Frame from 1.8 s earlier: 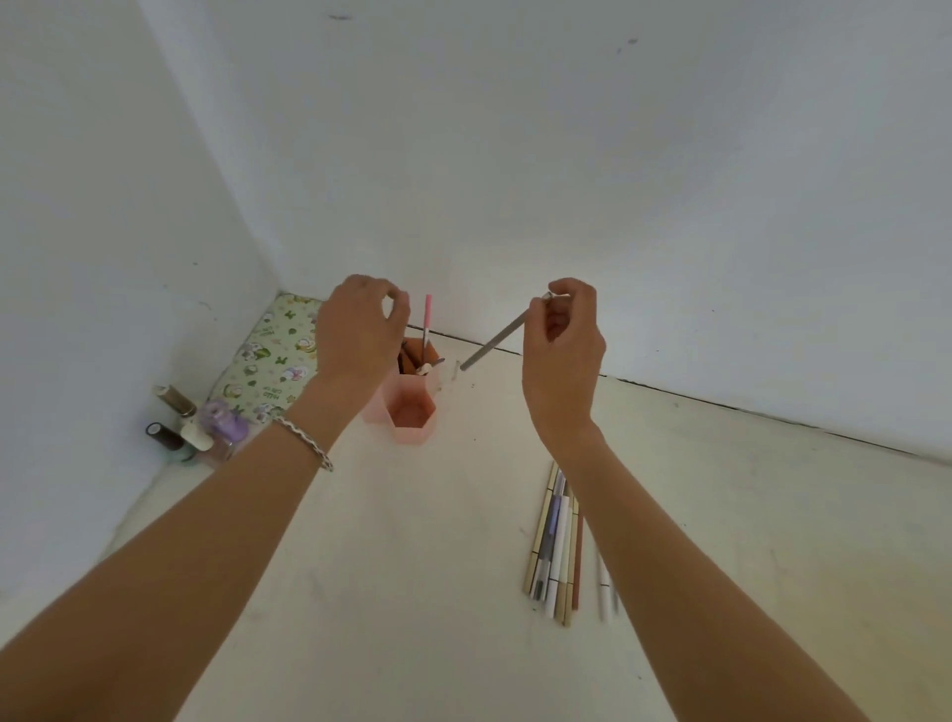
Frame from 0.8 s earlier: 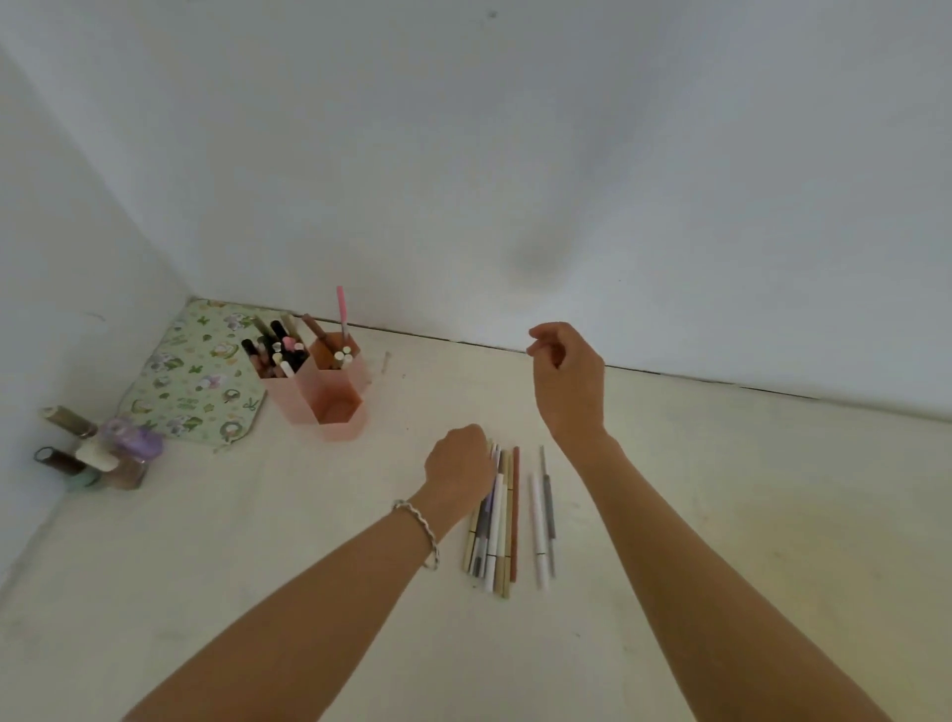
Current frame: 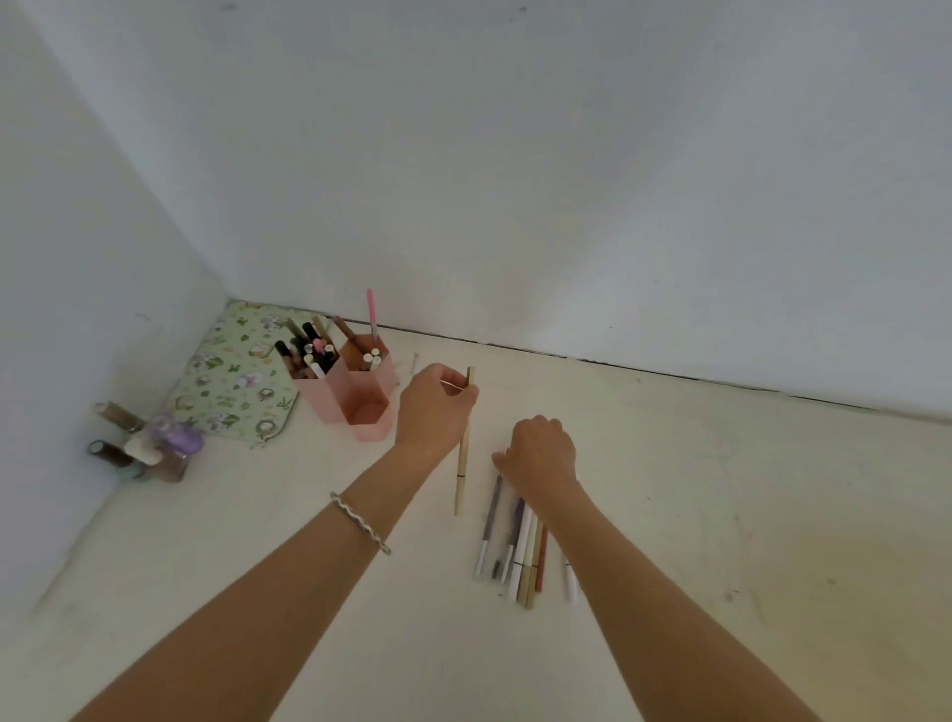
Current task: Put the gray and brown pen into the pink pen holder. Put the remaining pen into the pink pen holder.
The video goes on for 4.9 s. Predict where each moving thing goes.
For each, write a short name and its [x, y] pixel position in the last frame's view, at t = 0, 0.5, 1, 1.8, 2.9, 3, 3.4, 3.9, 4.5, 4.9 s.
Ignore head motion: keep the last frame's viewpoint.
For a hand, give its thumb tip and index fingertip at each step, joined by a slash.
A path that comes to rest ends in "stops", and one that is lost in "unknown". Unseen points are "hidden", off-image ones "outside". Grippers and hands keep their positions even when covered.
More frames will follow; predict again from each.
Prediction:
slim gold pen: [464, 442] [328, 293] [344, 337] hidden hidden hidden hidden hidden hidden hidden
gray pen with silver ends: [489, 521] [477, 374] [419, 302] [390, 334] [390, 334] [390, 334] [390, 334] hidden hidden hidden
purple pen with clear cap: [512, 533] [512, 533] [512, 533] [512, 533] [467, 402] [408, 340] [327, 294] [350, 325] stops
gray pen with silver ends: [513, 542] [513, 542] [513, 542] [513, 542] [513, 458] [502, 401] [421, 305] [355, 318] hidden hidden
left hand: [472, 385]/[464, 385] [308, 246]/[292, 215] [304, 271]/[313, 268] [492, 462]/[502, 453] [462, 359]/[455, 314] [395, 298]/[383, 256] [328, 292]/[334, 272] [274, 273]/[289, 245] [515, 476]/[511, 471] [531, 489]/[520, 488]
right hand: [504, 445]/[517, 451] [515, 318]/[509, 324] [470, 275]/[474, 258] [559, 357]/[540, 347] [519, 400]/[521, 414] [532, 346]/[525, 353] [502, 263]/[503, 256] [392, 301]/[388, 297] [583, 364]/[566, 350] [616, 416]/[594, 404]

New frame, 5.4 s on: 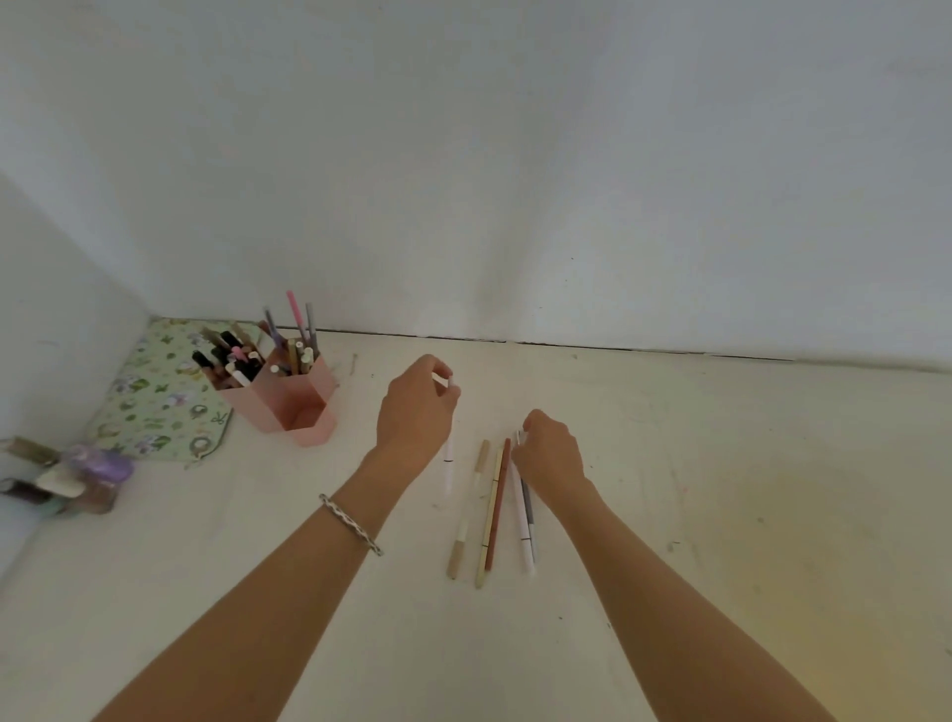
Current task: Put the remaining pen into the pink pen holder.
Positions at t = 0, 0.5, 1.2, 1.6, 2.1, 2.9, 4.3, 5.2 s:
white pen with dark band: [449, 442] [241, 282] hidden hidden hidden hidden hidden hidden
gray pen with silver ends: [527, 496] [431, 339] [235, 272] hidden hidden hidden hidden hidden
cream pen with tan ends: [469, 509] [469, 509] [469, 509] [469, 509] [470, 482] [305, 289] [270, 306] [270, 306]
pale pinkish-white pen: [524, 521] [524, 521] [524, 521] [524, 521] [524, 521] [459, 387] hidden hidden
slim gold pen: [488, 521] [488, 521] [488, 521] [488, 521] [488, 521] [488, 521] [488, 521] [470, 431]
left hand: [449, 380]/[447, 378] [216, 243]/[206, 222] [218, 278]/[227, 248] [393, 384]/[405, 371] [469, 466]/[466, 435] [318, 280]/[273, 214] [443, 404]/[443, 395] [495, 478]/[489, 466]
right hand: [524, 444]/[528, 437] [480, 297]/[492, 275] [348, 263]/[348, 240] [431, 321]/[412, 293] [536, 387]/[517, 371] [466, 368]/[471, 334] [481, 330]/[461, 290] [558, 398]/[536, 373]

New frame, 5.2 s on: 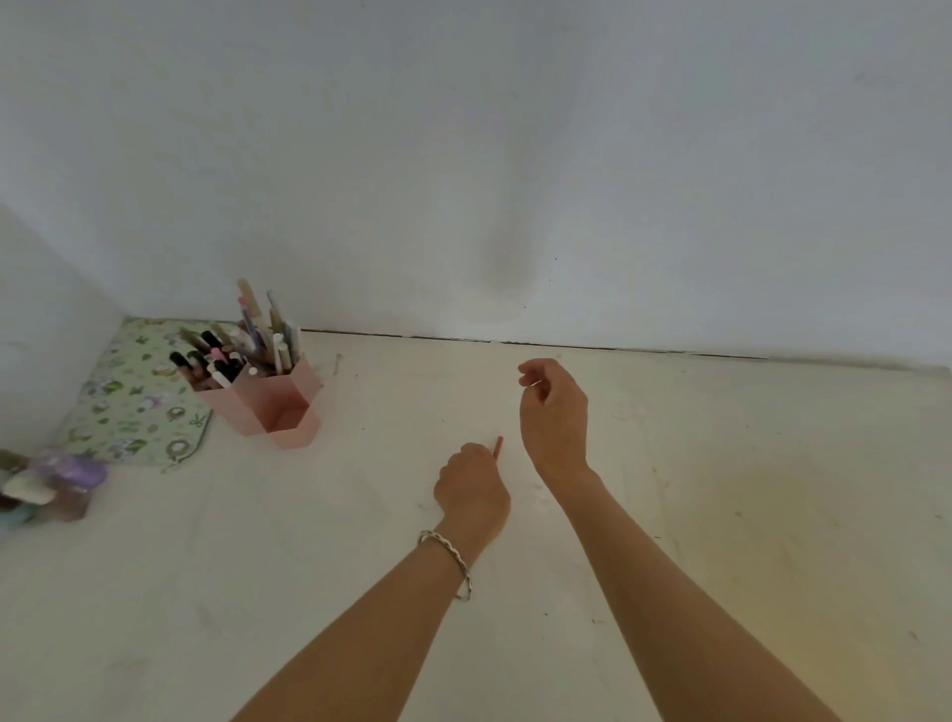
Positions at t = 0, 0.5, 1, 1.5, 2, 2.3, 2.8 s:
slim gold pen: [446, 431] [439, 362] [164, 243] hidden hidden hidden hidden
reddish-brown pencil: [497, 450] [482, 501] [427, 348] [307, 271] [287, 326] [298, 314] [307, 292]
pink hexagonal pen holder: [268, 400] [268, 400] [268, 400] [268, 400] [268, 400] [251, 382] [256, 355]
left hand: [479, 478]/[474, 465] [441, 328]/[415, 275] [178, 224]/[149, 171] [169, 274]/[169, 253] [183, 382]/[160, 326] [245, 380]/[211, 357] [244, 331]/[223, 324]
right hand: [541, 396]/[520, 373] [490, 444]/[507, 433] [450, 312]/[454, 278] [341, 240]/[346, 200] [325, 350]/[329, 305] [269, 430]/[275, 415] [264, 403]/[293, 387]

